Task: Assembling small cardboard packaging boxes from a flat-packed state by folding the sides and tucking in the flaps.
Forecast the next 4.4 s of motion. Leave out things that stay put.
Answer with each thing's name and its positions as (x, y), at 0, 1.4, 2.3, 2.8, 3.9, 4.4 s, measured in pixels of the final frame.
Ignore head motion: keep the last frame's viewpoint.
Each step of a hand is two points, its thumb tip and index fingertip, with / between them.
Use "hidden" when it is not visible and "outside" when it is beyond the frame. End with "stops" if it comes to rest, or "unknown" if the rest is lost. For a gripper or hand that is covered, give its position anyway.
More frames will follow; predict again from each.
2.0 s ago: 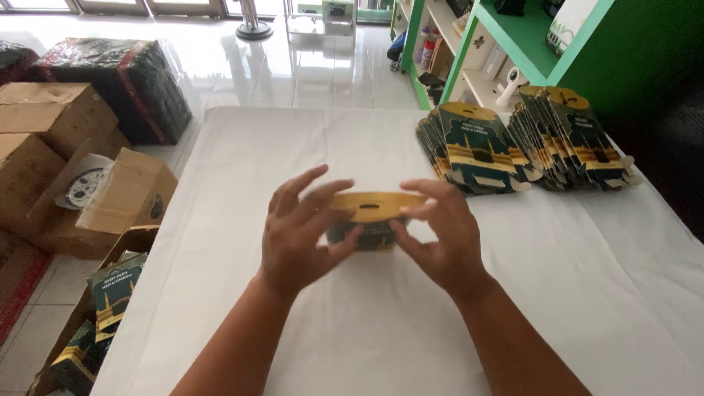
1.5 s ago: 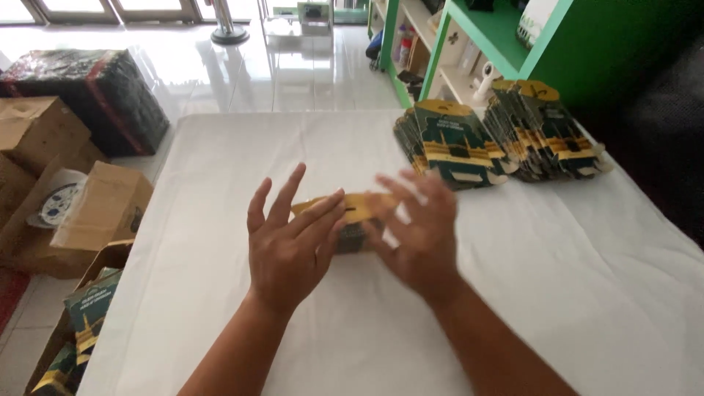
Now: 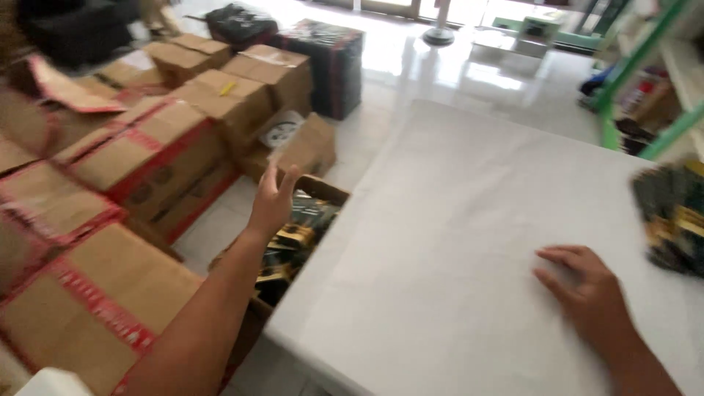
green and gold cardboard box: hidden outside (582, 225) (587, 236) (592, 252) (602, 251)
left hand: (294, 168)/(278, 158) (542, 244)/(527, 222) (552, 233)/(557, 210) (606, 298)/(571, 186) (564, 238)/(572, 232) (595, 272)/(600, 250)
right hand: (539, 273)/(539, 255) outside (628, 247)/(614, 221) (610, 262)/(603, 210) (644, 272)/(627, 253) (596, 285)/(653, 264)

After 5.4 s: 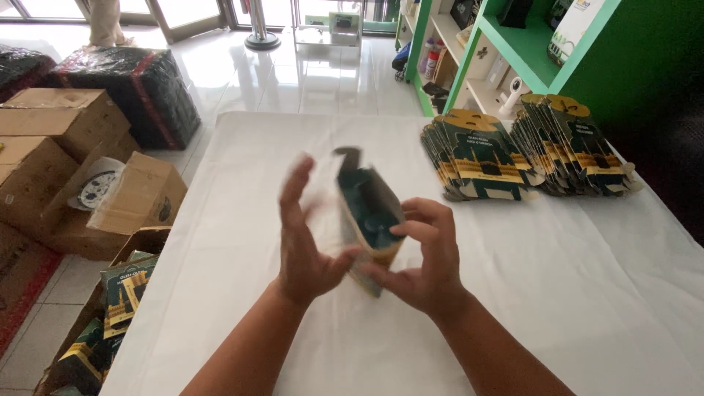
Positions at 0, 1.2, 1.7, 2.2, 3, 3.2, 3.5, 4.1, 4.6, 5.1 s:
green and gold cardboard box: (368, 225) (371, 226) (373, 214) (375, 212) (381, 224) (382, 224) (382, 223) (371, 217) (369, 226) (357, 218)
left hand: (359, 255)/(311, 181) (376, 255)/(357, 229) (377, 237)/(358, 202) (358, 229)/(355, 215) (366, 249)/(347, 236) (367, 246)/(348, 233) (365, 245)/(348, 234) (353, 235)/(365, 210) (376, 245)/(373, 225) (366, 229)/(359, 214)
right hand: (364, 266)/(395, 231) (384, 245)/(385, 240) (392, 267)/(365, 227) (394, 222)/(390, 216) (380, 226)/(386, 229) (379, 227)/(387, 233) (378, 228)/(389, 239) (392, 224)/(381, 207) (379, 230)/(379, 220) (377, 233)/(377, 204)

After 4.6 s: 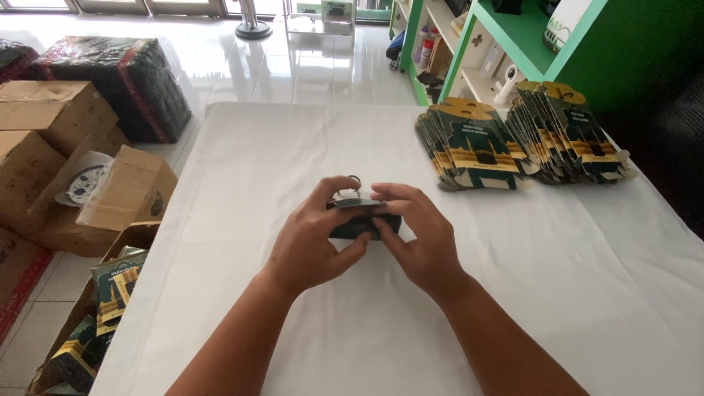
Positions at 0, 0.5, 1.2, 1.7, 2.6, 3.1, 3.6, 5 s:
green and gold cardboard box: (363, 218) (351, 210) (352, 197) (350, 202) (380, 220) (375, 212) (366, 198) (349, 185)
left hand: (371, 237)/(367, 216) (359, 220)/(352, 205) (338, 214)/(333, 185) (333, 200)/(323, 169) (385, 269)/(387, 229) (382, 255)/(362, 215) (384, 253)/(357, 191) (343, 207)/(309, 173)
right hand: (374, 222)/(373, 211) (371, 224)/(371, 195) (382, 218)/(386, 188) (360, 239)/(371, 206) (413, 209)/(412, 188) (387, 217)/(395, 178) (366, 232)/(404, 173) (397, 216)/(455, 154)

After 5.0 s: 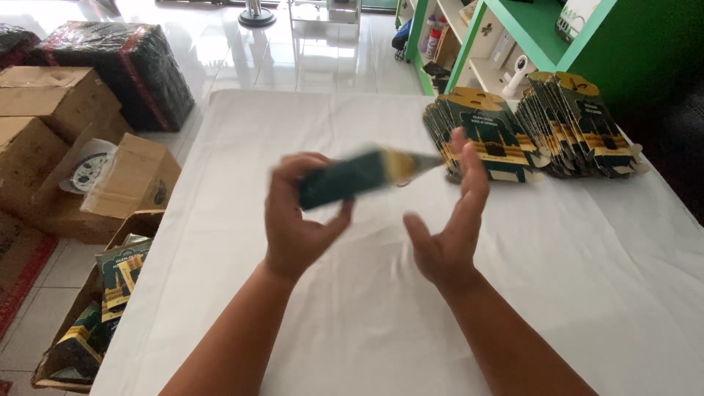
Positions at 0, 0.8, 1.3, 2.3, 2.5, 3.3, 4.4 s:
green and gold cardboard box: (357, 176) (357, 194) (375, 219) (365, 203) stops
left hand: (351, 198)/(317, 163) (388, 240)/(341, 147) (385, 257)/(369, 177) (343, 195)/(348, 159) (333, 184)/(317, 146) (347, 207)/(339, 194) (358, 190)/(350, 190)
right hand: (408, 209)/(469, 145) (411, 195)/(396, 188) (395, 225)/(383, 216) (398, 205)/(398, 187) (389, 210)/(385, 187) (388, 213)/(393, 185) (383, 214)/(387, 190)

